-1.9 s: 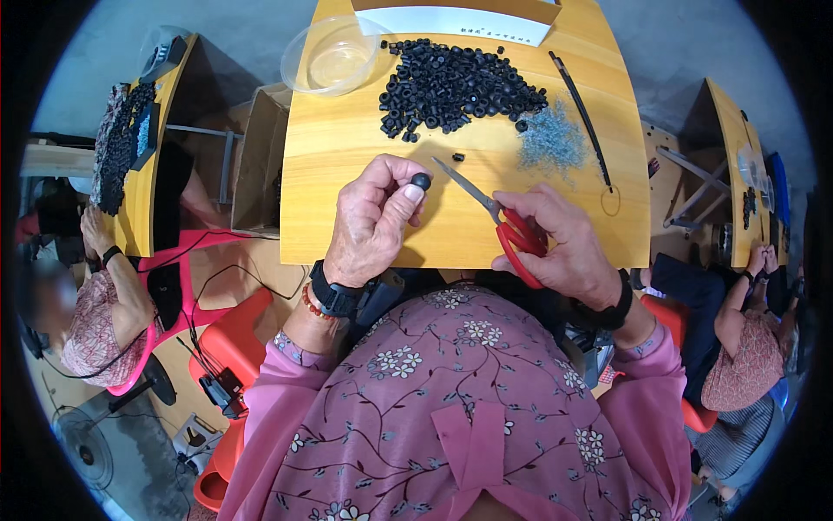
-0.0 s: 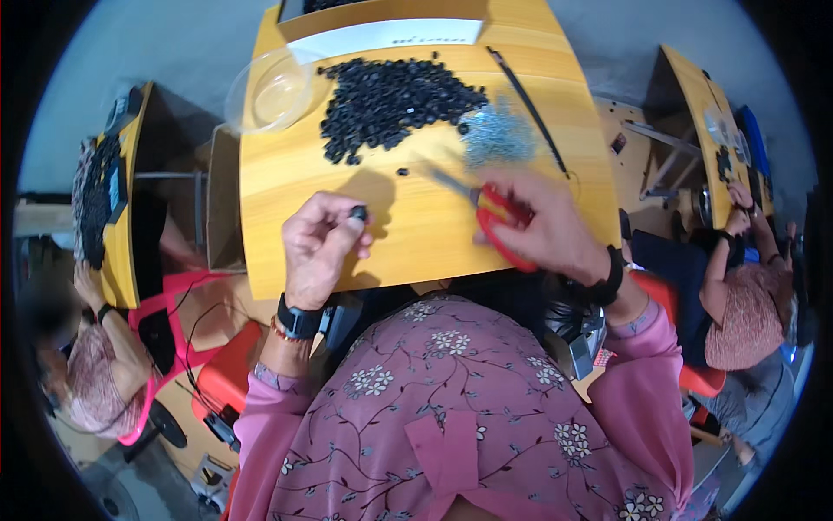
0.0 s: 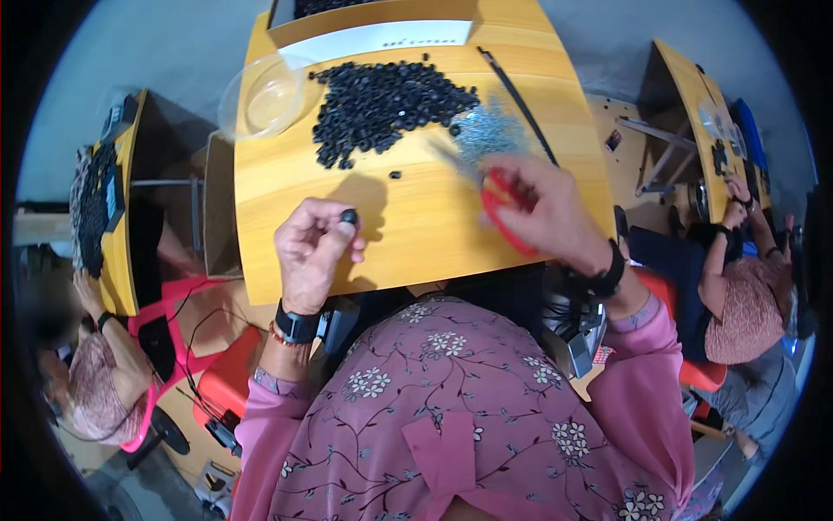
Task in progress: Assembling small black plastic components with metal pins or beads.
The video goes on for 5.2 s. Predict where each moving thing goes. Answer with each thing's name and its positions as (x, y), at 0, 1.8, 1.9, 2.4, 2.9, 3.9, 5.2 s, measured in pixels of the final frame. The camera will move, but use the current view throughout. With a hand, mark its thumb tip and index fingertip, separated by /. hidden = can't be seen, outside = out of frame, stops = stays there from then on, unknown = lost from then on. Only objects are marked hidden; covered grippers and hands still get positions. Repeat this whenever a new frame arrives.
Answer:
red-handled scissors: (489, 186) (561, 108) stops
round black plastic housing: (349, 218) (403, 231) (405, 229) (399, 224) (390, 210) (394, 215) (387, 212)
left hand: (352, 224)/(356, 217) (381, 223)/(394, 227) (385, 223)/(398, 231) (391, 226)/(405, 217) (379, 214)/(387, 198) (391, 224)/(390, 208) (383, 219)/(382, 203)
right hand: (494, 211)/(495, 169) (406, 239)/(401, 221) (410, 238)/(405, 223) (416, 230)/(405, 218) (494, 194)/(494, 188) (423, 223)/(421, 213) (412, 178)/(411, 167)

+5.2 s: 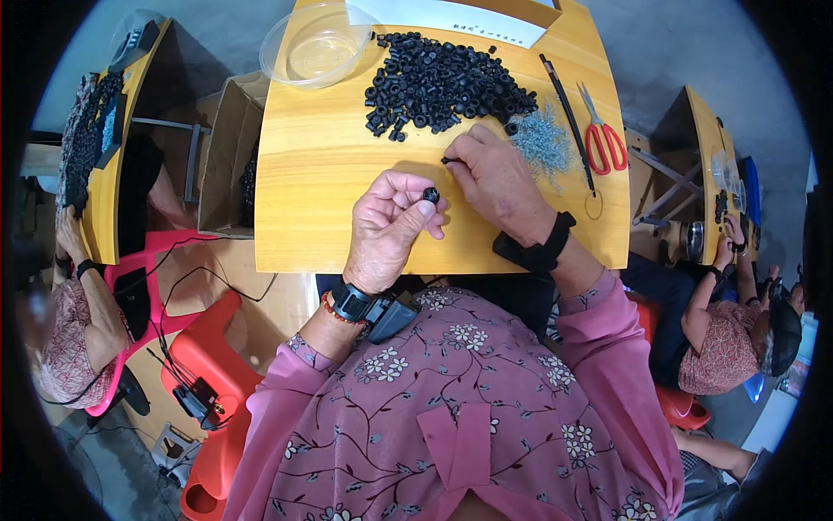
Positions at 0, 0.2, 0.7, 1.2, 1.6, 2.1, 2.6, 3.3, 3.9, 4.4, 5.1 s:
round black plastic housing: (431, 195) (430, 195) (431, 196) (431, 196) (435, 198) (434, 204) (447, 209) (458, 211) (453, 202) stops
small black plastic plunger: (446, 160) (452, 167) (445, 185) (442, 191) (443, 195) hidden hidden hidden hidden hidden hidden
left hand: (426, 202)/(427, 186) (427, 203)/(427, 187) (431, 203)/(427, 187) (431, 204)/(426, 188) (434, 206)/(428, 191) (438, 211)/(433, 195) (440, 211)/(445, 199) (449, 207)/(453, 200) (443, 197)/(451, 195) (444, 199)/(451, 205) (447, 201)/(448, 209)
right hand: (455, 165)/(456, 155) (465, 174)/(462, 167) (454, 189)/(448, 182) (450, 195)/(447, 190) (452, 197)/(449, 195) (449, 204)/(444, 203) (463, 207)/(451, 195) (477, 216)/(462, 202) (450, 224)/(462, 199) (458, 219)/(472, 205) (457, 222)/(465, 205)

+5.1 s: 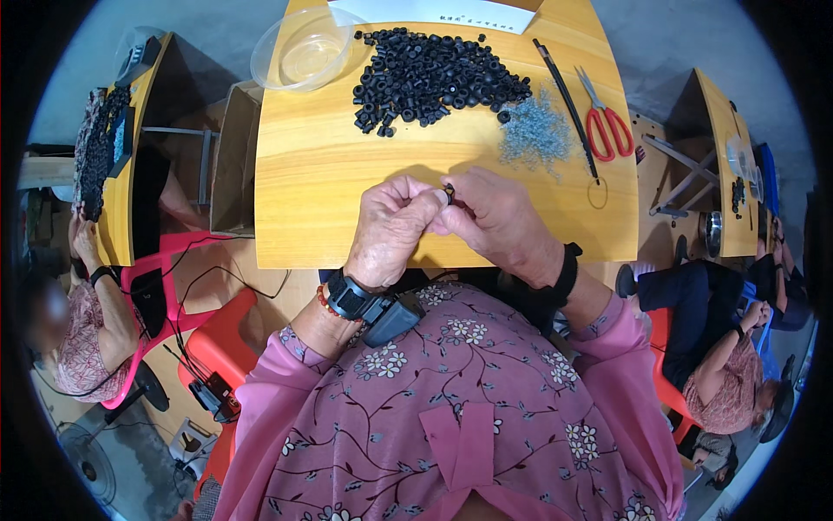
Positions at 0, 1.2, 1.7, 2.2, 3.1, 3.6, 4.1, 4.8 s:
round black plastic housing: (448, 193) hidden (433, 185) (355, 180) hidden hidden hidden hidden
left hand: (437, 194)/(439, 202) (435, 190)/(441, 200) (415, 178)/(436, 187) (335, 186)/(345, 177) (401, 141)/(401, 100) (454, 150)/(479, 92) (456, 150)/(486, 104) (458, 169)/(497, 121)
right hand: (447, 215)/(455, 197) (437, 220)/(448, 202) (454, 205)/(450, 175) (460, 227)/(457, 209) (476, 230)/(476, 218) stops

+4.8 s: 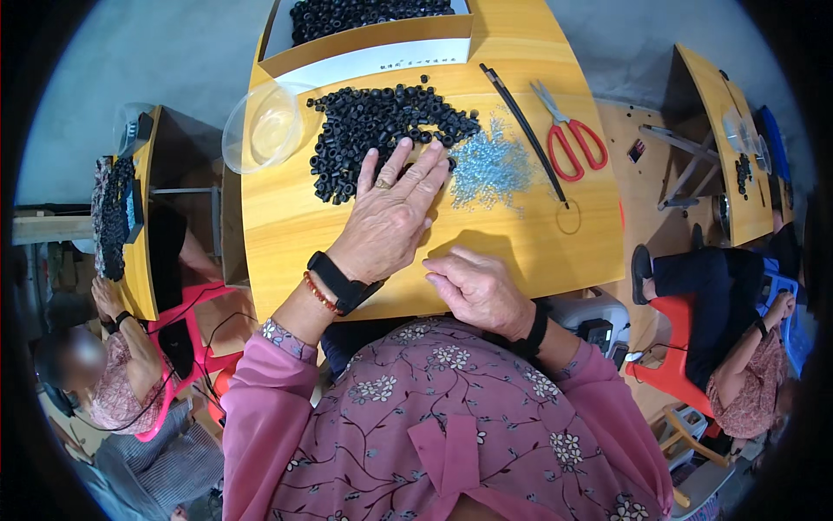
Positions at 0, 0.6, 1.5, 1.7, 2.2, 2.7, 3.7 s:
round black plastic housing: hidden (433, 190) (413, 210) (408, 216) (412, 271) (406, 250) (403, 249)
left hand: (416, 220)/(443, 167) (400, 224)/(421, 182) (369, 253)/(367, 251) (370, 255)/(366, 248) (414, 282)/(411, 265) (411, 261)/(408, 245) (401, 258)/(397, 243)
right hand: (435, 281)/(432, 267) (434, 280)/(431, 268) (412, 220)/(417, 206) (410, 222)/(414, 218) (426, 271)/(416, 267) (525, 216)/(530, 211) (421, 254)/(413, 252)

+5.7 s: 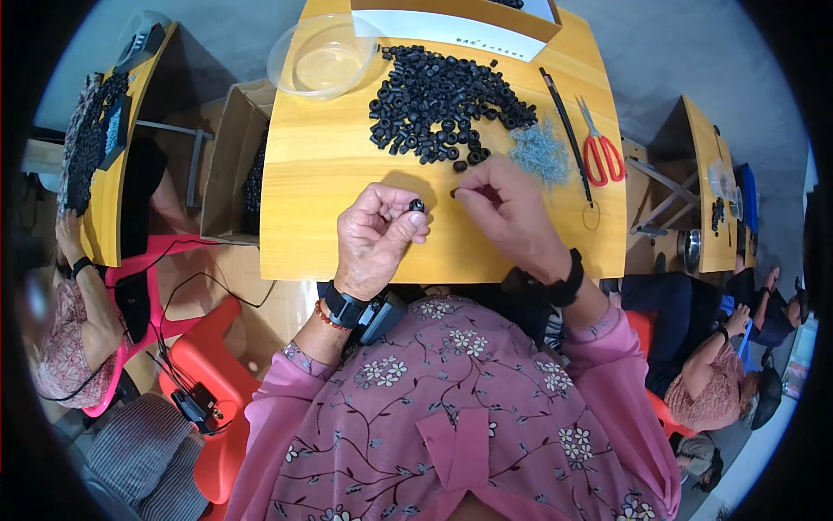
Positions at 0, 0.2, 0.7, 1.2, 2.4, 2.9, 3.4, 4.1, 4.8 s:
small black plastic plunger: (454, 193) (464, 208) (434, 211) (447, 205) (431, 200) (428, 202) hidden hidden (424, 204)
right hand: (466, 195)/(470, 187) (472, 208)/(472, 208) (445, 215)/(438, 204) (452, 213)/(440, 195) (441, 206)/(432, 192) (436, 208)/(428, 196) stops

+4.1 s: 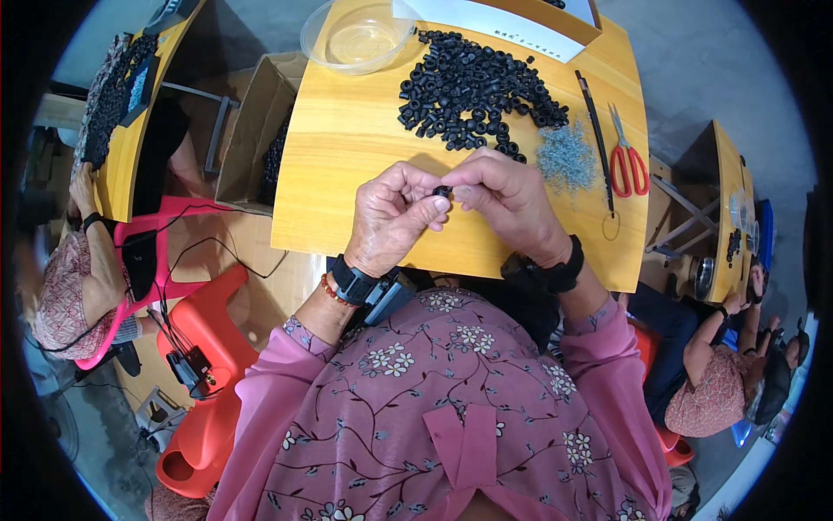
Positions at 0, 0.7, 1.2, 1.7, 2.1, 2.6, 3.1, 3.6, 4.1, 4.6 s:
small black plastic plunger: hidden (445, 190) hidden hidden hidden hidden hidden hidden hidden (450, 172)
left hand: (443, 200)/(438, 190) (442, 201)/(439, 195) (449, 206)/(444, 191) (446, 205)/(439, 190) (444, 202)/(436, 193) (437, 193)/(432, 182) (437, 184)/(434, 177) (437, 186)/(438, 178) (435, 190)/(438, 186) (431, 184)/(437, 187)
right hand: (459, 190)/(450, 183) (456, 196)/(450, 185) (458, 195)/(457, 188) (456, 193)/(458, 189) (453, 195)/(451, 190) (443, 205)/(449, 173) (439, 194)/(455, 175) (436, 198)/(458, 187) (437, 209)/(452, 188) (444, 198)/(458, 180)

